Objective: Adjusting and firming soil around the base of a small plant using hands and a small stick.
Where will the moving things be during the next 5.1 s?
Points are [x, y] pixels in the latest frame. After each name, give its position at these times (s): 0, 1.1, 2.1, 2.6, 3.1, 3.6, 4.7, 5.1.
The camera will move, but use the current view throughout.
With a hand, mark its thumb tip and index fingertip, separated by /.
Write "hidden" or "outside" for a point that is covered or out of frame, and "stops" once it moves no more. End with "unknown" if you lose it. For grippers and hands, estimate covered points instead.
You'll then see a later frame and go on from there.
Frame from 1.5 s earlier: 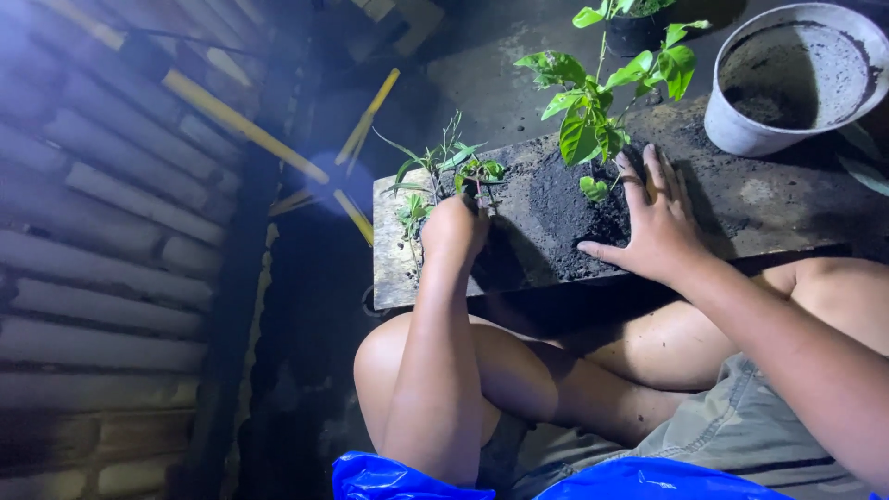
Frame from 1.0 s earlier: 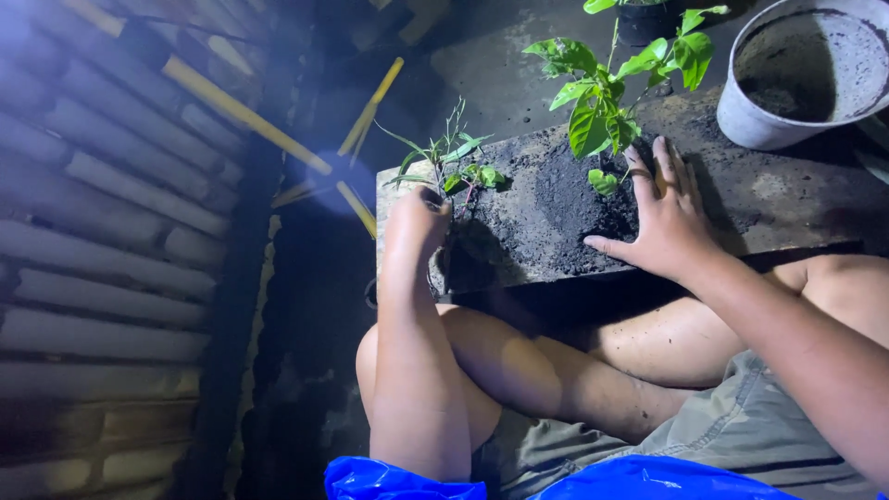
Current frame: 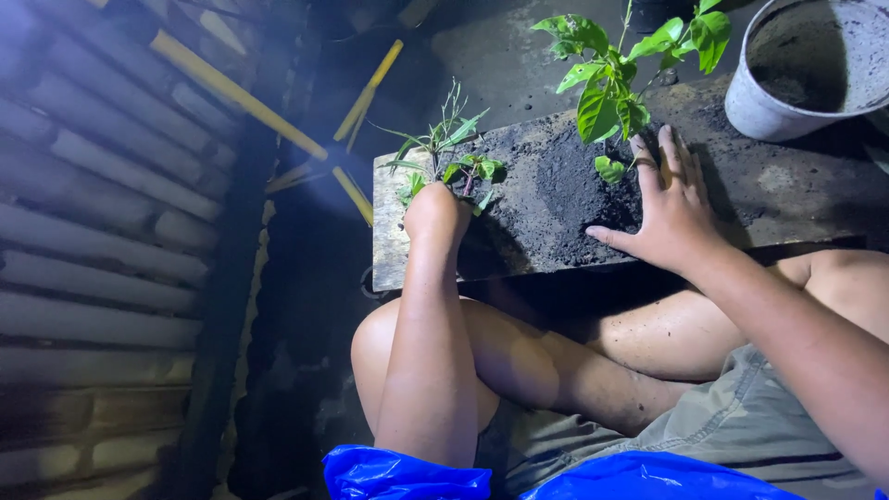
red-stemmed seedling with round leaves: [474, 172] [430, 118] [576, 173] [733, 162] [753, 64] [658, 90] [654, 100] [658, 103]
left hand: [457, 206]/[448, 208] [458, 146]/[455, 131] [599, 178]/[588, 165] [630, 185]/[639, 180] [603, 167]/[580, 139] stops
right hand: [589, 228]/[636, 132] [595, 231]/[641, 135] [610, 219]/[612, 195] [647, 178]/[657, 167] [645, 132]/[652, 125] [627, 148]/[636, 136] [613, 152]/[635, 134] [609, 155]/[625, 147]

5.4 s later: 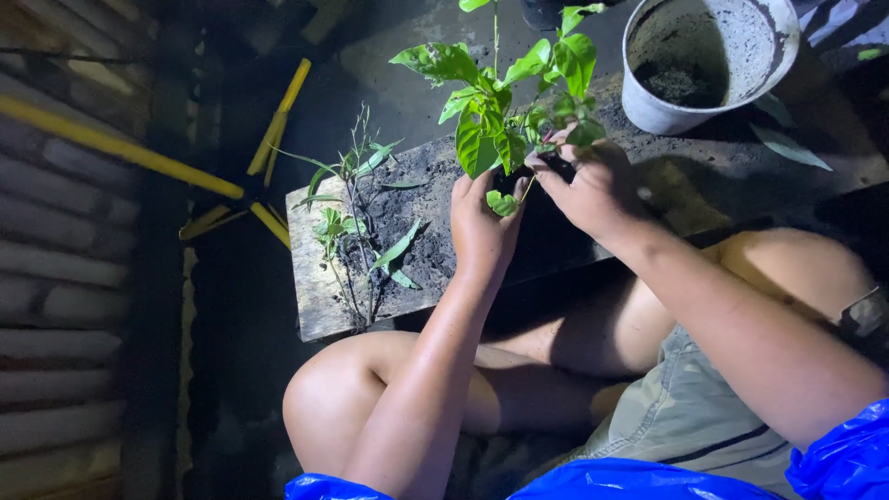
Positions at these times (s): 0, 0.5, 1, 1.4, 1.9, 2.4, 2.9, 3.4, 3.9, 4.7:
small green leafy sprig: [332, 229] [332, 229] [332, 229] [332, 229] [332, 229] [349, 227] [337, 226] [280, 155] [453, 126] [362, 177]
left hand: [524, 183]/[502, 164] [524, 185]/[510, 155] [547, 204]/[509, 154] [545, 194]/[507, 160] [525, 202]/[502, 159] [368, 234]/[339, 218] [337, 243]/[334, 251] [306, 185]/[300, 181] [453, 173]/[448, 163] [368, 207]/[360, 194]
right hand: [532, 160]/[545, 154] [541, 203]/[532, 144] [544, 215]/[528, 165] [539, 224]/[532, 161] [543, 248]/[543, 161] [525, 247]/[543, 157] [535, 246]/[546, 163] [535, 246]/[542, 161] [531, 253]/[542, 167] [524, 244]/[532, 151]

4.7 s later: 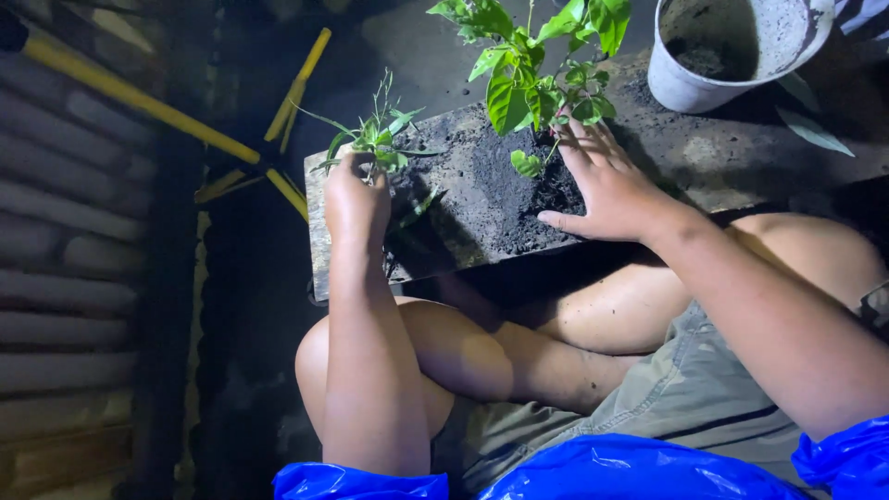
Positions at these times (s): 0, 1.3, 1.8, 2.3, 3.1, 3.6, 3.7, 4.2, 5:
cutting with long silvery leaves: [814, 122] hidden [865, 85] outside [609, 112] [146, 166] [255, 191] [430, 130] [434, 113]
left hand: [381, 176]/[373, 162] [551, 220]/[524, 138] [545, 220]/[520, 132] [548, 211]/[514, 132] [564, 227]/[570, 194] [304, 147]/[300, 136] [330, 136]/[327, 136] [502, 129]/[500, 128] [526, 141]/[528, 138]
right hand: [536, 217]/[549, 124] [794, 93]/[811, 58] [853, 94]/outside outside [587, 225]/[605, 143] [688, 154]/[714, 73] [678, 152]/[694, 77] [630, 164]/[624, 109] [630, 162]/[616, 149]

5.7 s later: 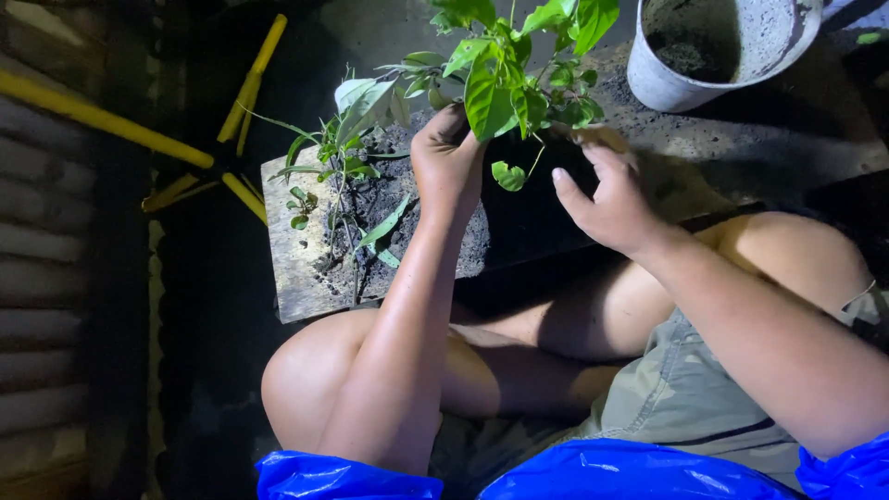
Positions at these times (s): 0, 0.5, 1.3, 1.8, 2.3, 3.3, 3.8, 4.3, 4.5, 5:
cutting with long silvery leaves: [396, 92] [432, 59] [534, 87] [458, 54] [439, 87] [444, 120] [444, 120] [444, 120] [444, 120] [428, 157]
left hand: [492, 109]/[488, 102] [500, 125]/[503, 125] [501, 136]/[499, 128] [500, 130]/[494, 130] [483, 129]/[489, 107] [543, 155]/[511, 115] [552, 158]/[508, 108] [563, 173]/[509, 122] [564, 170]/[510, 124] [488, 136]/[492, 129]
right hand: [554, 169]/[566, 154] [542, 166]/[560, 156] [555, 166]/[555, 143] [549, 174]/[555, 158] [559, 157]/[572, 114] [532, 190]/[541, 163] [530, 199]/[540, 170] [519, 227]/[550, 129] [521, 191]/[544, 130] [522, 229]/[545, 125]

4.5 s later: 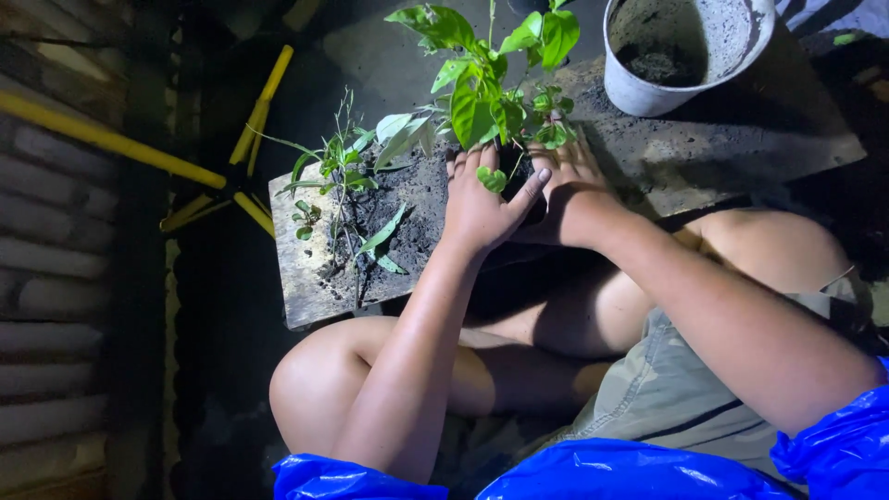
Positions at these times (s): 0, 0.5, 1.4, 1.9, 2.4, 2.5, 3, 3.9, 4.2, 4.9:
cutting with long silvery leaves: [411, 131] [399, 153] [309, 163] [304, 185] stops
left hand: [546, 176]/[497, 136] [475, 147]/[478, 141] [318, 210]/[318, 204] [365, 174]/[325, 148] [474, 202]/[442, 142] [474, 207]/[444, 145] [490, 235]/[452, 155] [495, 244]/[459, 160] stops
right hand: [506, 196]/[528, 140] [509, 232]/[528, 135] [507, 227]/[535, 134] [483, 249]/[525, 124] [533, 221]/[569, 129] [533, 224]/[574, 119] [557, 227]/[562, 122] [560, 208]/[586, 104] [570, 194]/[572, 127] [583, 171]/[578, 135]

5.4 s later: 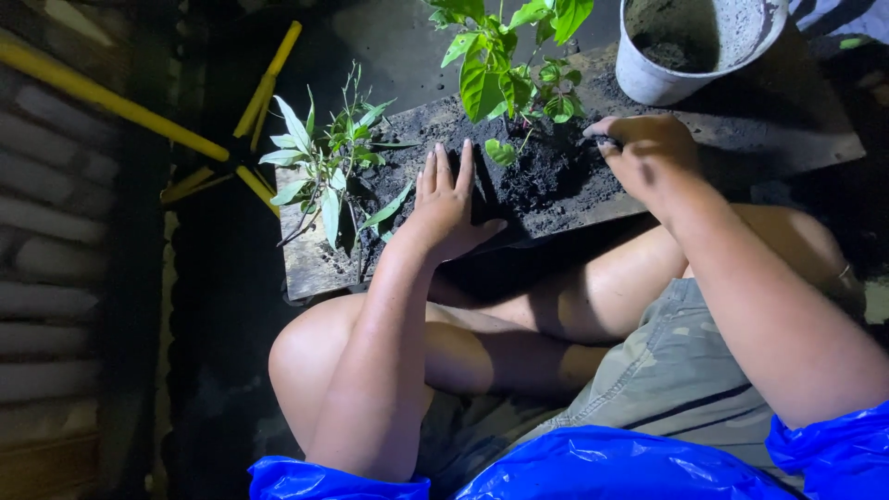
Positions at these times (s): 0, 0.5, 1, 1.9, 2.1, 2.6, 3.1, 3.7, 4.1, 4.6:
left hand: [502, 228]/[463, 142] [510, 222]/[472, 135] [524, 215]/[485, 120] [541, 204]/[487, 116] [543, 203]/[488, 114] [534, 212]/[482, 116] [492, 217]/[461, 131] [490, 216]/[462, 136] [487, 216]/[461, 135] [496, 214]/[462, 135]
right hand: [603, 143]/[602, 135] [596, 118]/[597, 105] [545, 167]/[543, 150] [548, 138]/[574, 84] [542, 159]/[565, 107] [569, 182]/[569, 116] [603, 171]/[593, 115] [614, 154]/[602, 143] [598, 105]/[598, 91] [554, 149]/[550, 139]

